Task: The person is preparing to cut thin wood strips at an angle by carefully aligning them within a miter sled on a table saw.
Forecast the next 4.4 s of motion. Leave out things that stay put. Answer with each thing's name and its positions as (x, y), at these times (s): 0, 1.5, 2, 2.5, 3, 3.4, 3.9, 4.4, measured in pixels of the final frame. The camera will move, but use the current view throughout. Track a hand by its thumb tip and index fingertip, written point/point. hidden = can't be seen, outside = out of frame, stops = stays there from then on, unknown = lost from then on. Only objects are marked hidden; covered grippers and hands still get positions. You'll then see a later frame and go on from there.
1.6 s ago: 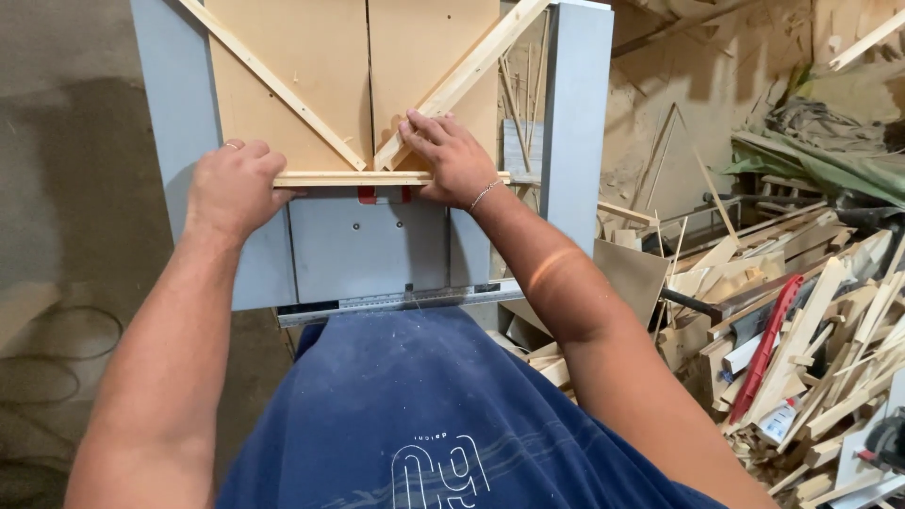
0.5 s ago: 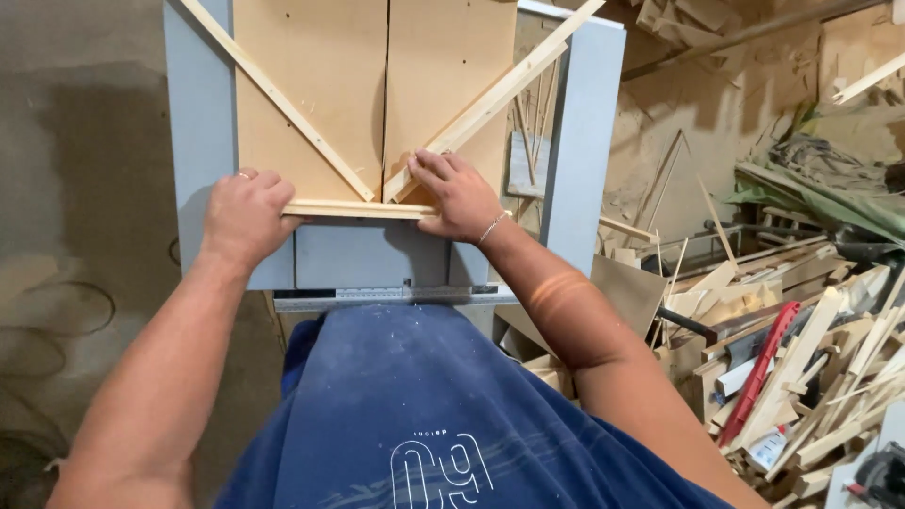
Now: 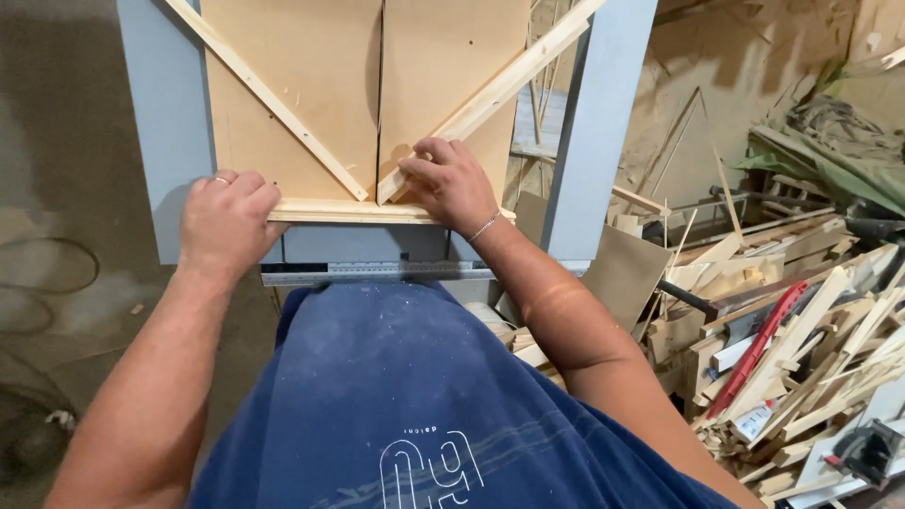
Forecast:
wooden miter sled: (371, 92) (375, 66) (379, 50) (377, 35) stops
thin pine strip: (495, 93) (487, 64) (499, 54) (502, 33) (492, 29) stops
left hand: (281, 209)/(266, 207) (288, 170)/(260, 156) (293, 161)/(264, 155) (313, 167)/(295, 154) (369, 154)/(364, 143) (366, 154)/(365, 145) (368, 158)/(369, 145) (369, 164)/(368, 145)
right hand: (410, 185)/(404, 172) (423, 179)/(404, 110) (405, 184)/(405, 115) (421, 182)/(409, 110) (416, 172)/(403, 98) stops

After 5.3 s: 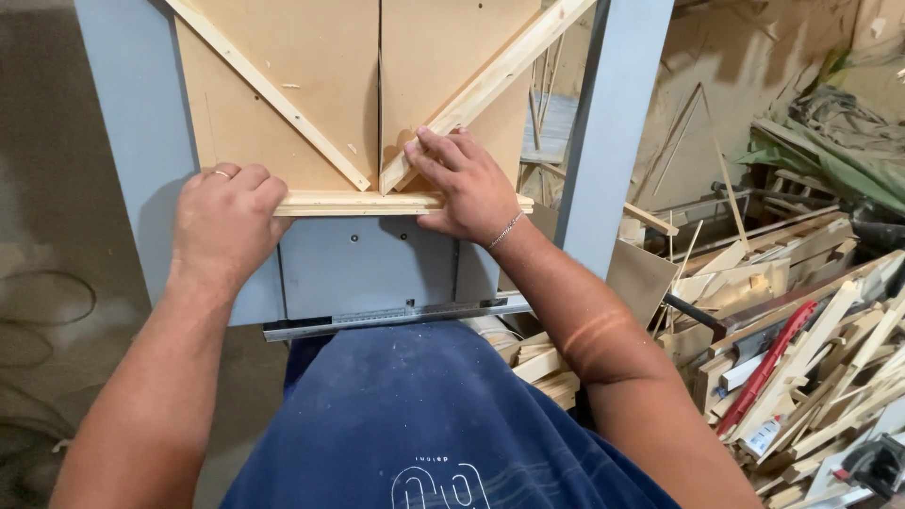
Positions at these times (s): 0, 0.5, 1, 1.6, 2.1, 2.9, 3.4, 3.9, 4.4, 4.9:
wooden miter sled: (371, 82) (370, 73) (372, 55) (369, 45) (371, 100) (371, 112) stops
thin pine strip: (501, 78) (504, 66) (504, 47) (496, 34) (500, 97) (497, 108) stops
left hand: (275, 207)/(269, 206) (272, 195)/(268, 195) (287, 179)/(269, 174) (291, 166)/(264, 152) (285, 220)/(269, 220) (282, 225)/(270, 230) stops
right hand: (422, 216)/(409, 155) (422, 206)/(410, 146) (422, 190)/(410, 128) (421, 169)/(407, 97) (421, 232)/(408, 172) stops

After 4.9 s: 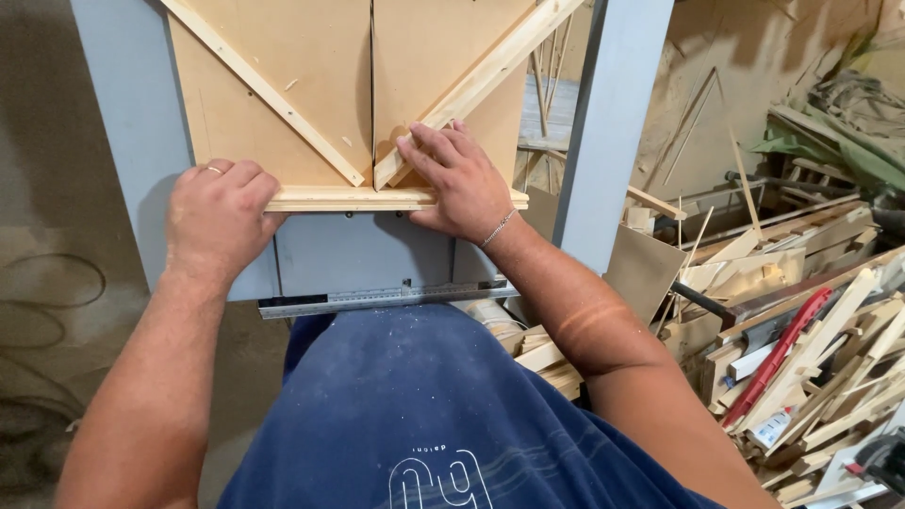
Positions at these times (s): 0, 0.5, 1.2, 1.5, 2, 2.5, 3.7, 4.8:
right hand: (415, 212)/(399, 144) (415, 214)/(401, 148) (415, 211)/(403, 148) (415, 207)/(399, 138) (415, 204)/(400, 138) (412, 143)/(404, 132) (426, 122)/(406, 123) (441, 211)/(415, 131)

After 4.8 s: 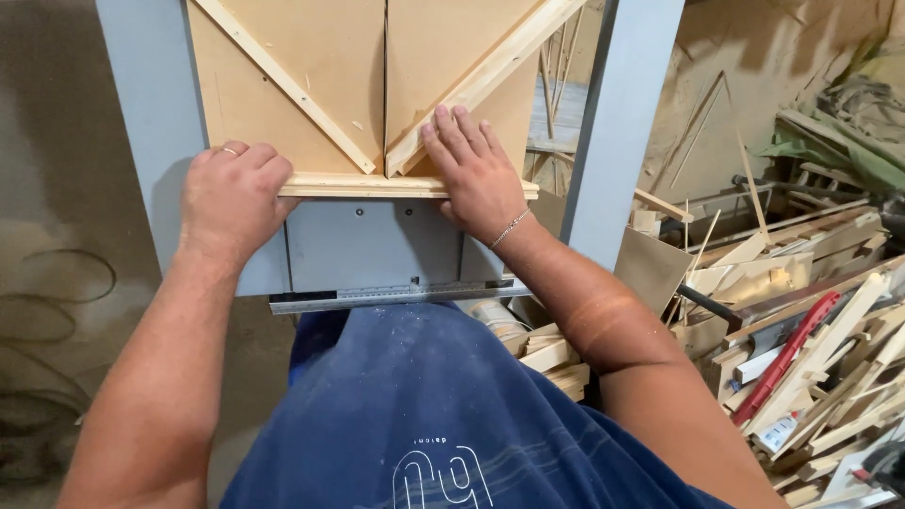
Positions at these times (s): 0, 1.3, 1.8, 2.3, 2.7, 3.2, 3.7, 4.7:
wooden miter sled: (378, 73) (379, 39) (378, 24) (382, 15) (380, 65) (384, 80) stops
thin pine strip: (502, 64) (503, 31) (503, 8) (511, 16) (496, 64) (497, 79) stops
left hand: (291, 180)/(274, 183) (287, 156)/(269, 155) (298, 140)/(270, 124) (300, 141)/(270, 134) (281, 188)/(272, 185) (280, 197)/(277, 191) stops
right hand: (449, 208)/(425, 128) (453, 170)/(425, 91) (453, 152)/(428, 69) (426, 115)/(429, 86) (424, 123)/(434, 121) (425, 132)/(429, 122) stops

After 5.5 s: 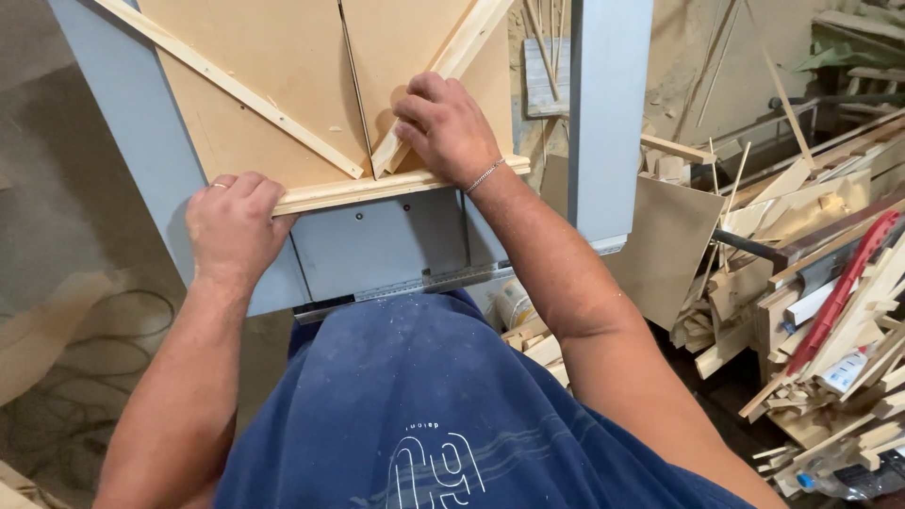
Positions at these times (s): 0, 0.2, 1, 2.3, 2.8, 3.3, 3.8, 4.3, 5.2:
wooden miter sled: (348, 82) (346, 82) (342, 66) (335, 37) (334, 27) (332, 18) (339, 44) (351, 115) (356, 140)
thin pine strip: (458, 57) (456, 53) (454, 34) (450, 2) outside outside (453, 11) (490, 112) (630, 103)
left hand: (261, 214)/(269, 212) (263, 214)/(268, 211) (264, 199)/(262, 198) (272, 168)/(255, 173) (259, 161)/(251, 164) (282, 153)/(246, 143) (293, 181)/(262, 172) (314, 273)/(294, 272) (278, 379)/(253, 377)
right hand: (398, 124)/(401, 116) (397, 123)/(399, 114) (395, 107)/(398, 101) (388, 84)/(390, 79) (387, 75)/(389, 70) (382, 56)/(384, 50) (388, 94)/(390, 91) (398, 205)/(410, 194) (610, 210)/(596, 175)

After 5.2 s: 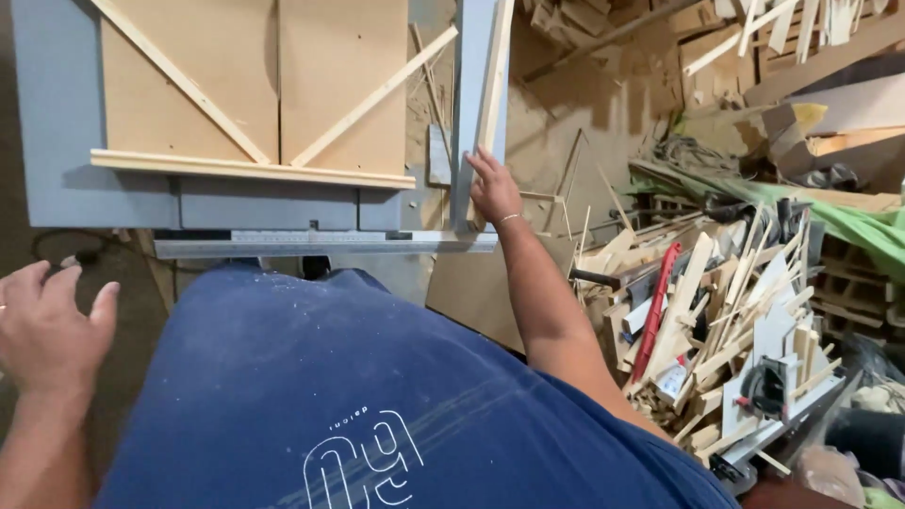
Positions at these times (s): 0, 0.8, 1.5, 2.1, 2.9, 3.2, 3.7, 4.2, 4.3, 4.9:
thin pine strip: (492, 99) outside outside outside outside outside outside hidden hidden hidden
thin pine strip: hidden hidden hidden hidden outside outside outside outside (128, 52) (437, 91)
left hand: (108, 287)/(77, 270) (121, 331)/(71, 277) unknown
right hand: (481, 188)/(470, 156) (227, 289)/(223, 266) outside outside outside outside outside (6, 270)/outside (81, 225)/(62, 150) (399, 122)/(391, 100)

